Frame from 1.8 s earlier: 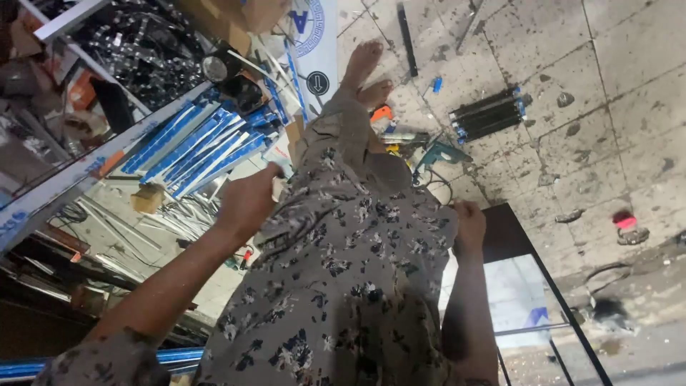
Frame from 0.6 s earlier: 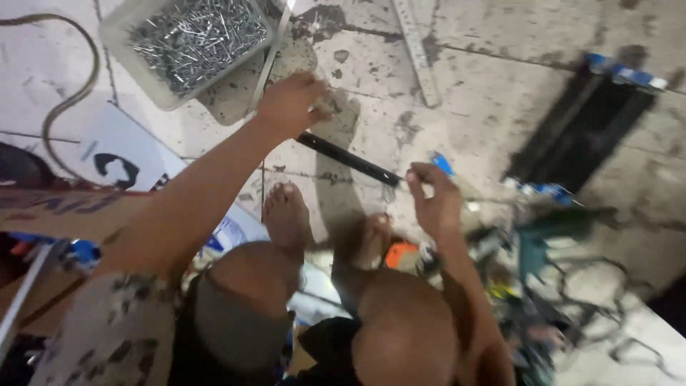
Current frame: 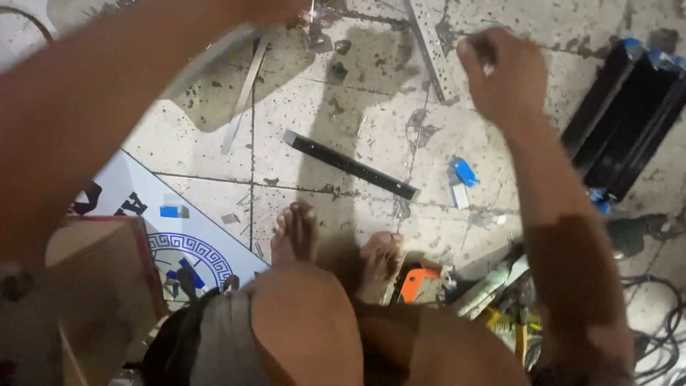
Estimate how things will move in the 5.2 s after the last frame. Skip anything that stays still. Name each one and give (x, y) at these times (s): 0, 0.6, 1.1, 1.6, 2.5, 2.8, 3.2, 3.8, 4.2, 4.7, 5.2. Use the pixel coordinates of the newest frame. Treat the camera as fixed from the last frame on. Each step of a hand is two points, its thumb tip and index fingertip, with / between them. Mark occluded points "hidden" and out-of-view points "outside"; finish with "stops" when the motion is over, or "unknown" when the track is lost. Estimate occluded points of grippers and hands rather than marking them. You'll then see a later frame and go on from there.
black aluminium profile: (352, 165) (352, 165) (352, 165) (352, 165) (352, 165) (352, 165) (352, 165) (352, 165) (279, 177) (274, 170) (261, 162)
small blue corner bracket: (173, 212) (173, 212) (173, 212) (173, 212) (173, 212) (173, 212) (160, 167) (342, 249) (412, 217) (409, 208) (419, 213)
right hand: (467, 48)/(473, 49) (617, 237)/(591, 242) (395, 223)/(395, 208) (409, 237)/(406, 221) (474, 245)/(472, 233) (329, 207)/(324, 192) (337, 239)/(338, 219) (360, 276)/(362, 259) (428, 224)/(437, 217) (427, 213)/(429, 207) (430, 218)/(438, 214)

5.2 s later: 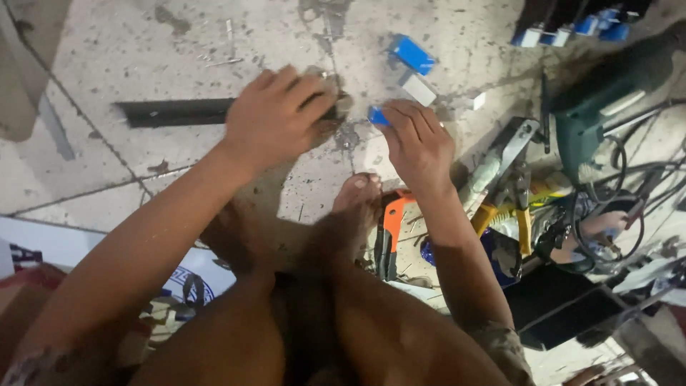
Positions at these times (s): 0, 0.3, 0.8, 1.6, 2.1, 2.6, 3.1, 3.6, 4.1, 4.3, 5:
black aluminium profile: (228, 112) (229, 114) (241, 112) (249, 113) (255, 118) (249, 119) (248, 122) (244, 118) (244, 118) (248, 113) (253, 125)
small blue corner bracket: (377, 116) (388, 138) stops
small silver corner bracket: (464, 101) (464, 101) (468, 119) (325, 105) (320, 93) (310, 94) (321, 96) hidden hidden hidden hidden
left hand: (330, 118)/(332, 88) (330, 113)/(331, 90) (328, 122)/(328, 96) (328, 122)/(331, 92) (330, 115)/(330, 87) (332, 106)/(328, 81) (335, 114)/(335, 82) (337, 100)/(340, 79) (336, 105)/(338, 81) (334, 109)/(337, 81) (332, 115)/(333, 91)
right hand: (382, 119)/(383, 109) (445, 133)/(460, 117) (468, 124)/(476, 127) (356, 129)/(369, 98) (347, 111)/(357, 112) (339, 137)/(357, 111) (338, 122)/(353, 101) (497, 122)/(491, 106) (469, 116)/(472, 106) (463, 114)/(470, 112) (375, 118)/(361, 100)

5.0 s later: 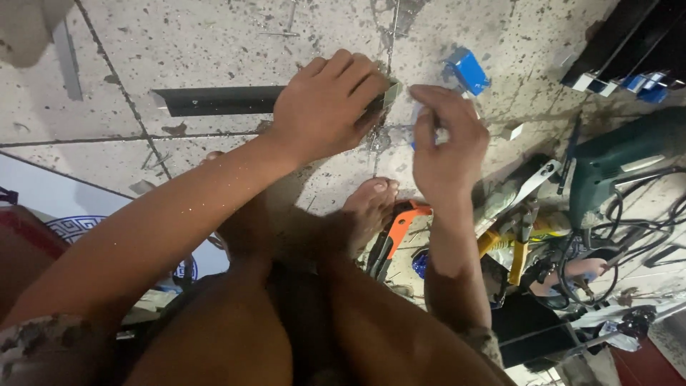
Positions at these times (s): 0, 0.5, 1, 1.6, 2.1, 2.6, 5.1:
black aluminium profile: (275, 100) (272, 92) (273, 96) (267, 99) (269, 95) (277, 96) (599, 370)
small silver corner bracket: (513, 132) (513, 132) (490, 125) (379, 103) (388, 105) (397, 106) hidden
left hand: (373, 107)/(383, 80) (375, 98)/(386, 70) (373, 103)/(385, 74) (377, 102)/(377, 81) (382, 103)/(385, 84) (384, 106)/(398, 85) (472, 109)/(479, 87)
right hand: (424, 118)/(413, 95) (540, 140)/(550, 100) (476, 129)/(482, 114) (385, 106)/(389, 106) (399, 126)/(402, 114) (399, 118)/(396, 100) (438, 379)/(464, 351)

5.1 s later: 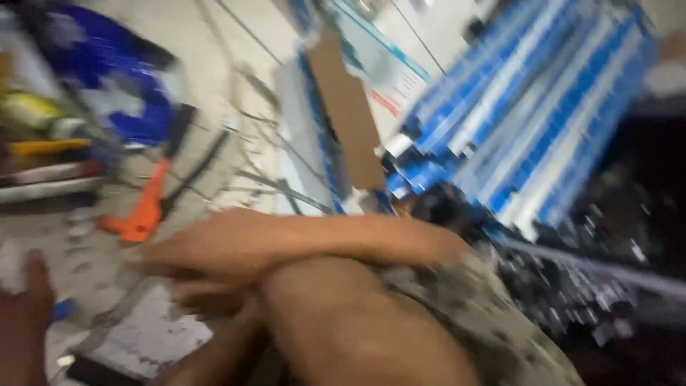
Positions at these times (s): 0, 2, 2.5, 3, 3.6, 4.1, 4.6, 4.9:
black aluminium profile: (102, 374) (102, 374) (102, 374) (102, 374) hidden hidden outside outside
silver angle bracket: hidden hidden outside outside outside outside (176, 132) (147, 248)
right hand: (187, 292)/(140, 267) (229, 213)/(219, 181) (180, 183)/(126, 217) (449, 31)/(426, 45) outside outside outside (62, 316)/outside

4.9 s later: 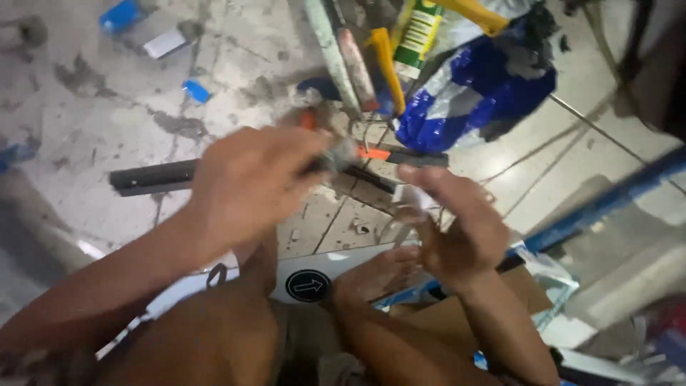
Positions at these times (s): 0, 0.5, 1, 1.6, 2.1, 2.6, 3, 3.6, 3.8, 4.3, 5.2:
black aluminium profile: (230, 169) (215, 157) (211, 154) (195, 176) (193, 174) (173, 170) (194, 172) (206, 177) (197, 178) (159, 174) (131, 156)
silver angle bracket: (413, 199) (386, 219) (383, 220) (379, 229) (383, 232) (394, 216) (396, 225) (395, 223) (394, 223) (393, 221) (385, 220)
left hand: (314, 168)/(324, 135) (333, 212)/(350, 181) (329, 212)/(345, 183) (334, 228)/(335, 201) (330, 219)/(338, 195) (336, 214)/(330, 175) (332, 209)/(333, 187) (337, 213)/(332, 197) (337, 211)/(331, 194) (323, 202)/(330, 170) (324, 180)/(325, 157)
right hand: (400, 200)/(427, 176) (386, 207)/(392, 197) (385, 201)/(380, 198) (365, 216)/(366, 211) (366, 222)/(364, 211) (392, 209)/(375, 194) (385, 208)/(373, 201) (367, 232)/(363, 219) (365, 218)/(361, 213) (357, 232)/(361, 201) (352, 233)/(368, 223)

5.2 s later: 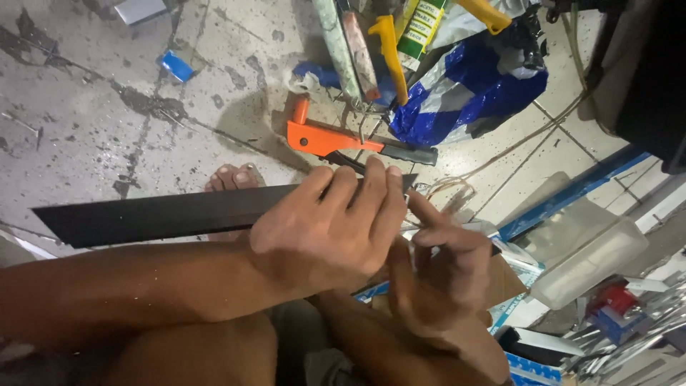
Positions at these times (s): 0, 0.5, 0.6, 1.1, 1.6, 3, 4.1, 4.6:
black aluminium profile: (230, 211) (228, 210) (224, 216) (236, 215) (242, 204) (278, 212) (287, 149) (235, 148)
silver angle bracket: (403, 215) (401, 214) (395, 220) (401, 213) hidden (426, 200) (312, 123) (325, 120)
left hand: (381, 187)/(387, 160) (380, 195)/(389, 169) (380, 192)/(384, 163) (378, 190)/(391, 164) (383, 182)/(390, 163) (350, 195)/(369, 155) (321, 184)/(300, 153) (299, 157)/(286, 128)
right hand: (393, 241)/(424, 238) (398, 231)/(407, 223) (392, 227)/(404, 226) (398, 227)/(401, 251) (383, 243)/(391, 252) (420, 193)/(429, 187) (378, 163)/(398, 131) (362, 184)/(389, 162)

